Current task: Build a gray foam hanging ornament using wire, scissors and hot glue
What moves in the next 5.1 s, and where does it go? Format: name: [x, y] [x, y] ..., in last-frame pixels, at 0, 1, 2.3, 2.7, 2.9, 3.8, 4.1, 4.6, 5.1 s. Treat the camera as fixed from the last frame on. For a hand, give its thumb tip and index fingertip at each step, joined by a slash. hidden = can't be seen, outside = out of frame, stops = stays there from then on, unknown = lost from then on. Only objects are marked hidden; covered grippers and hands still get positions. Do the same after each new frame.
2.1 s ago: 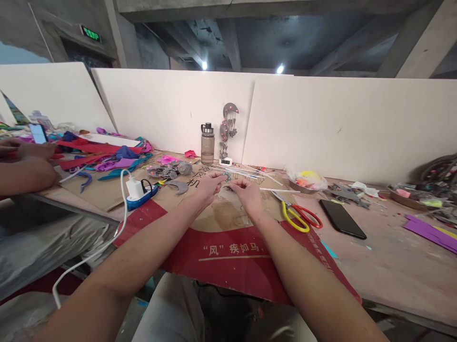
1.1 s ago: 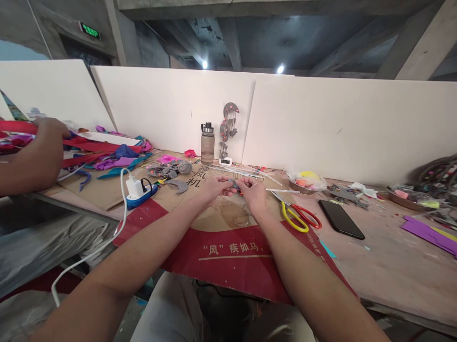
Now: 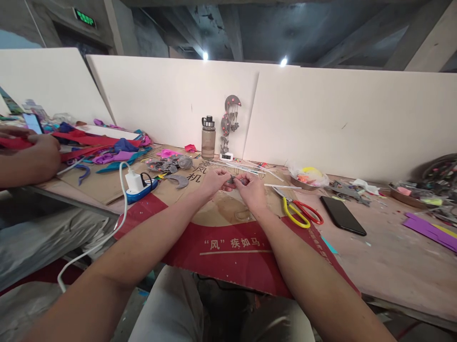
left hand: [234, 176]/[230, 177] [239, 179]/[235, 179] [239, 180]/[239, 181] [237, 178]/[237, 179] [240, 182]/[241, 181] [222, 174]/[223, 180] [226, 170]/[223, 184] [240, 182]/[238, 183] [236, 179]/[232, 178]

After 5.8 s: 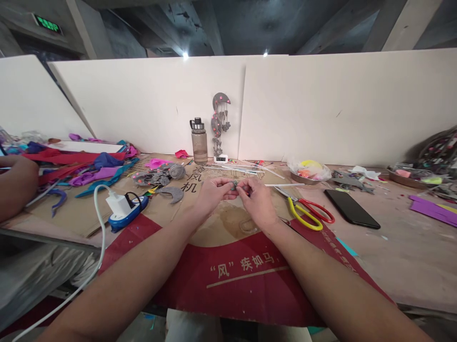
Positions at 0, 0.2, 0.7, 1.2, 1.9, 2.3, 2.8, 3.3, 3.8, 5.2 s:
small gray foam piece with string: [235, 185] [234, 185] [234, 185] [235, 184] [211, 169] [221, 174] [223, 177] [219, 177] stops
blue hot glue gun: [245, 192] [245, 192] [245, 192] [245, 192] [245, 192] [242, 190] [255, 173] [246, 170] [239, 173] [234, 177]
left hand: [237, 184]/[236, 184] [237, 184]/[235, 184] [236, 184]/[232, 185] [235, 186]/[232, 182] [211, 168]/[209, 168] [222, 174]/[219, 175] [224, 176]/[222, 178] [221, 177]/[217, 178] [220, 174]/[216, 177] [218, 172]/[215, 175]
right hand: [241, 188]/[239, 189] [240, 187]/[239, 189] [239, 189]/[238, 189] [241, 187]/[240, 191] [260, 174]/[258, 182] [250, 198]/[253, 199] [254, 184]/[258, 181] [244, 184]/[249, 176] [242, 188]/[243, 169] [242, 188]/[242, 177]

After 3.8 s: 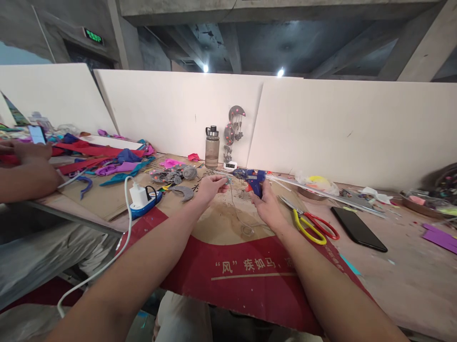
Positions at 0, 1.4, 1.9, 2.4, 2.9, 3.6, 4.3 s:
small gray foam piece with string: [229, 181] [228, 179] [228, 179] [238, 179] [247, 183] stops
left hand: [231, 179]/[227, 181] [229, 177]/[227, 179] [230, 176]/[226, 179] [239, 178]/[238, 179] [244, 182]/[244, 182] stops
right hand: [251, 194]/[253, 177] [251, 193]/[251, 184] [250, 193]/[251, 181] [250, 192]/[254, 192] [253, 180]/[252, 181] [251, 185]/[249, 189] [249, 186]/[246, 193]

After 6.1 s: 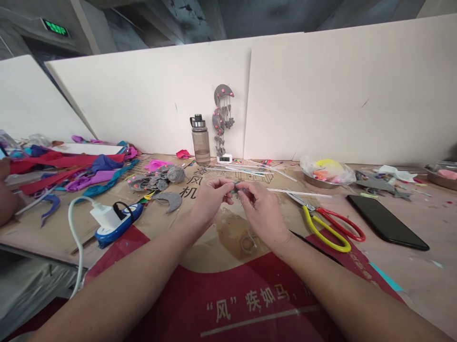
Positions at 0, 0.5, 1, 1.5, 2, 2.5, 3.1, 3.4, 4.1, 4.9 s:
left hand: [236, 184]/[234, 189] [238, 183]/[237, 189] [244, 188]/[245, 187] [245, 191]/[247, 189] [241, 189]/[245, 190] [239, 192]/[245, 191] [237, 187]/[240, 191] [240, 189]/[244, 191] [241, 191]/[243, 194] [237, 188]/[238, 190]
right hand: [242, 192]/[235, 188] [242, 192]/[234, 188] [248, 186]/[245, 190] [249, 185]/[247, 196] [246, 187]/[246, 199] [244, 189]/[246, 200] [244, 192]/[244, 192] [245, 189]/[246, 193] [243, 193]/[242, 194] [245, 191]/[243, 191]

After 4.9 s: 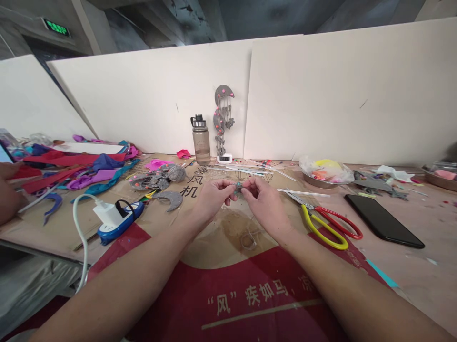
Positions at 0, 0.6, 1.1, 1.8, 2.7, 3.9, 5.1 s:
small gray foam piece with string: [239, 187] [225, 176] [226, 176] [218, 175] stops
blue hot glue gun: hidden [245, 189] [248, 179] [253, 165] [246, 172] [246, 173] hidden
left hand: [237, 187]/[238, 189] [224, 177]/[224, 178] [225, 175]/[223, 177] [217, 176]/[214, 179] [218, 176]/[213, 179] [219, 177]/[214, 180] [221, 177]/[218, 180]

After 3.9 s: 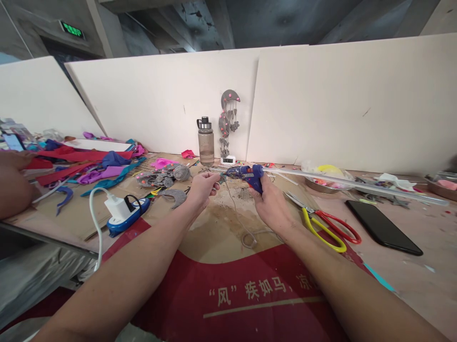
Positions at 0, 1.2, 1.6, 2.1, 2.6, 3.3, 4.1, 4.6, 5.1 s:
small gray foam piece with string: [223, 177] [225, 177] [233, 181] [240, 188] stops
blue hot glue gun: [249, 175] hidden [251, 192] hidden hidden hidden hidden hidden hidden
left hand: [223, 177]/[218, 180] [225, 177]/[222, 180] [233, 181]/[230, 183] [240, 187]/[236, 188] [245, 190]/[245, 189] [244, 187]/[238, 188] [246, 189]/[244, 191] [247, 188]/[243, 189] [242, 185]/[238, 189]

